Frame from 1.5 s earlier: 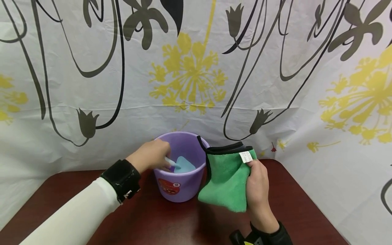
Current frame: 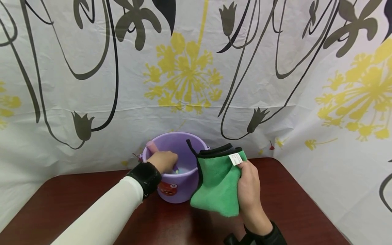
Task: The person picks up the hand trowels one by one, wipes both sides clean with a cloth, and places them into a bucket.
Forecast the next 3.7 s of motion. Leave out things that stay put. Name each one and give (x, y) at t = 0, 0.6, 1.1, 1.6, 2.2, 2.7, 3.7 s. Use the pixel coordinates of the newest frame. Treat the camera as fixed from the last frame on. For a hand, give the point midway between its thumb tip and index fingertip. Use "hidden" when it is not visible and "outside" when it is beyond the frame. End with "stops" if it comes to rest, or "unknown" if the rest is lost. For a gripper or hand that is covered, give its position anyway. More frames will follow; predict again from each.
light blue hand trowel: (180, 171) (177, 172) hidden hidden (163, 169) stops
green cloth with black trim: (219, 182) (217, 183) (219, 185) (230, 193) (237, 205) (240, 206) hidden
left hand: (174, 173) (174, 171) (176, 164) (165, 170) (151, 202) (150, 209) unknown
right hand: (241, 166) (240, 167) (243, 169) (251, 177) (252, 186) (246, 183) unknown

